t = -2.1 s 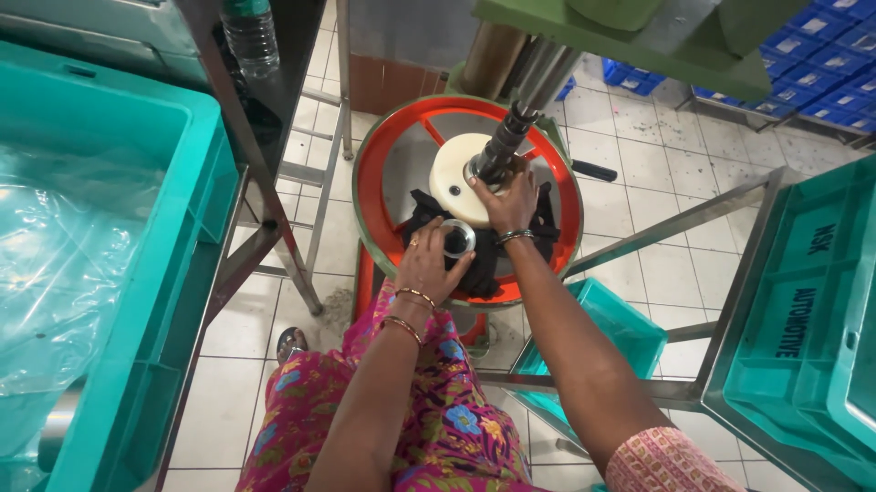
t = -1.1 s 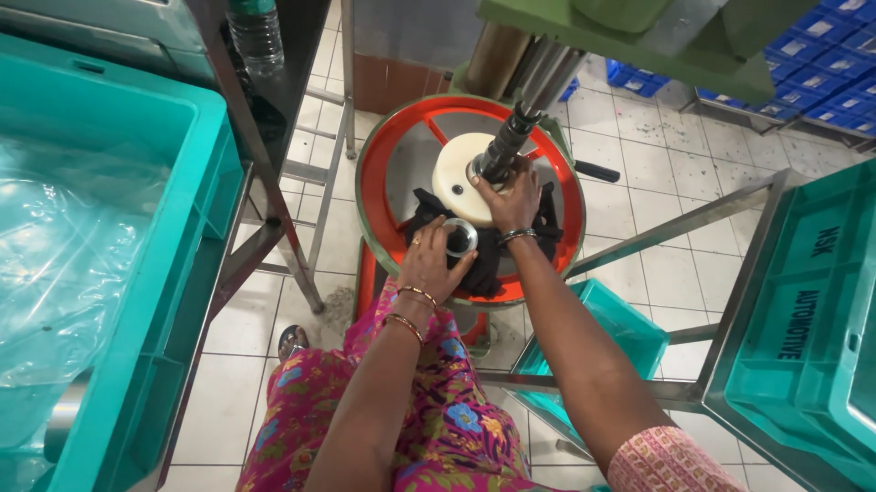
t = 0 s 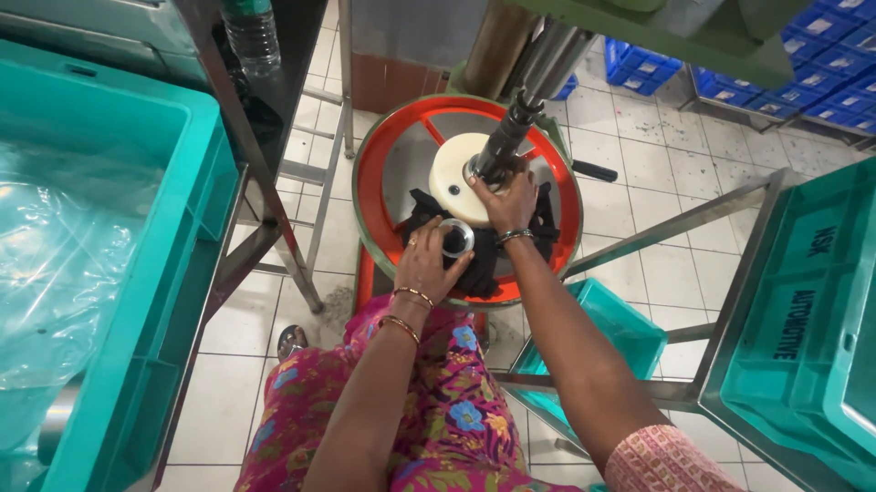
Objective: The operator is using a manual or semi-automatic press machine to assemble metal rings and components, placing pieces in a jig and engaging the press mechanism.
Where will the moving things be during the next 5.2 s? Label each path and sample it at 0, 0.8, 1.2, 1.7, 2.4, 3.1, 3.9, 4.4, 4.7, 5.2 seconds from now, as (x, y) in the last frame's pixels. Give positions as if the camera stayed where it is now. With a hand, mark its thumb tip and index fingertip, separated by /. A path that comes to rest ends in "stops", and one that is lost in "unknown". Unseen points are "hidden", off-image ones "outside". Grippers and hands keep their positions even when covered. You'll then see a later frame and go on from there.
shiny metal ring: (483, 174) (485, 176) (486, 176) (483, 172) (521, 205) (676, 214) (846, 434) hidden hidden hidden
shiny metal ring: (454, 238) (455, 241) (453, 240) (428, 213) (476, 176) (470, 166) stops
shiny metal ring: (57, 424) (57, 424) (57, 424) (57, 424) (57, 424) (57, 424) (57, 424) (57, 424) (57, 424) (68, 329)
left hand: (471, 255)/(444, 225) (470, 258)/(446, 225) (468, 261)/(445, 223) (453, 229)/(408, 195) (486, 198)/(465, 142) (449, 228)/(411, 187) (328, 307)/(328, 291) (382, 357)/(380, 334) (319, 389)/(314, 357) (63, 346)/(75, 320)
right hand: (470, 181)/(502, 165) (471, 182)/(498, 163) (470, 185)/(500, 161) (469, 187)/(501, 152) (516, 212)/(545, 189) (729, 228)/(701, 205) (865, 424)/(844, 413) (844, 374)/(843, 367) (609, 268)/(606, 263) (527, 306)/(523, 300)

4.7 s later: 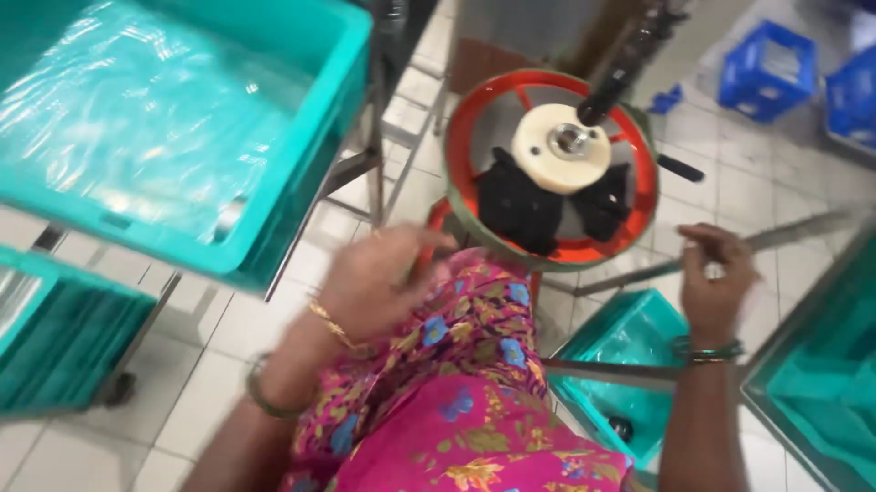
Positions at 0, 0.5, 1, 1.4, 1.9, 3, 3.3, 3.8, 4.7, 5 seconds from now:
shiny metal ring: (568, 141) (568, 141) (568, 141) (556, 148) (564, 148) (565, 150) (565, 151) (566, 152) (564, 158) (566, 161)
shiny metal ring: (229, 219) (226, 200) (218, 98) (524, 214) (518, 188) (522, 191) (523, 192) (525, 190) (521, 196) (523, 199)
left hand: (437, 266)/(439, 237) (231, 206)/(236, 193) (250, 182)/(235, 156) (520, 235)/(527, 195) (522, 218)/(528, 197) (528, 212)/(516, 179) (528, 212)/(517, 180) (530, 212)/(518, 180) (525, 217)/(515, 186) (525, 219)/(516, 187)
right hand: (696, 243)/(694, 236) (605, 270)/(601, 264) (573, 191)/(586, 171) (546, 160)/(576, 125) (550, 161)/(583, 126) (558, 162)/(590, 128) (559, 162)/(589, 130) (560, 162)/(590, 131) (554, 168)/(586, 139) (555, 170)/(588, 140)

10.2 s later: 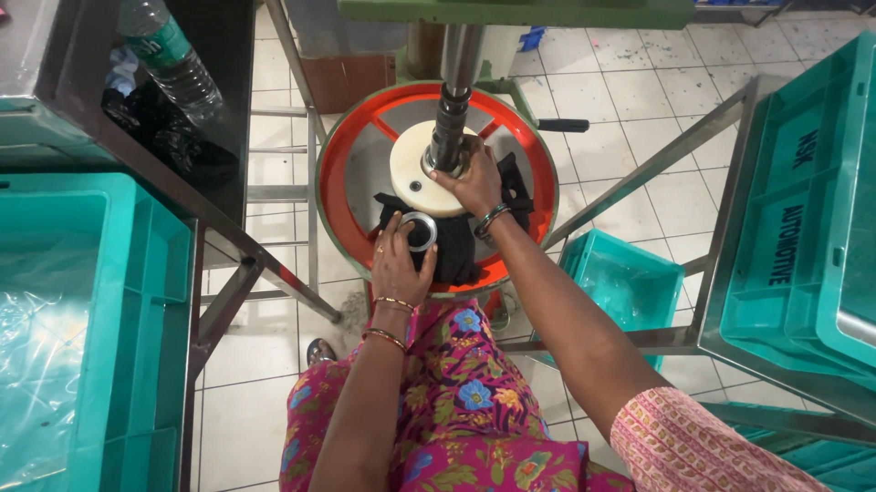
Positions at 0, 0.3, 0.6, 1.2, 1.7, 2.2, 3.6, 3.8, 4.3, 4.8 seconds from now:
shiny metal ring: (418, 231) (417, 231) (416, 231) (416, 231) (415, 230) (415, 230) (413, 232) (414, 231) (407, 235) (389, 207)
left hand: (433, 245)/(410, 222) (432, 245)/(409, 221) (432, 245)/(409, 221) (431, 245)/(408, 222) (432, 245)/(408, 223) (431, 246)/(407, 222) (435, 249)/(394, 212) (437, 249)/(395, 214) (433, 248)/(388, 212) (418, 221)/(369, 187)

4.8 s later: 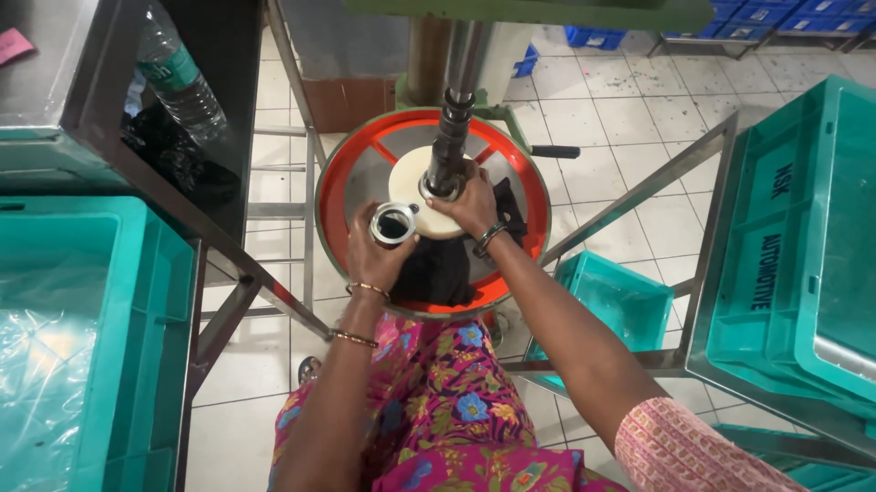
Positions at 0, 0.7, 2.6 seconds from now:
shiny metal ring: (441, 186) (482, 198) hidden
shiny metal ring: (393, 224) (440, 184) (422, 189)
left hand: (417, 237)/(370, 202) (451, 205)/(421, 157) (314, 373)/(303, 356)
right hand: (429, 203)/(455, 162) (469, 213)/(499, 179) outside

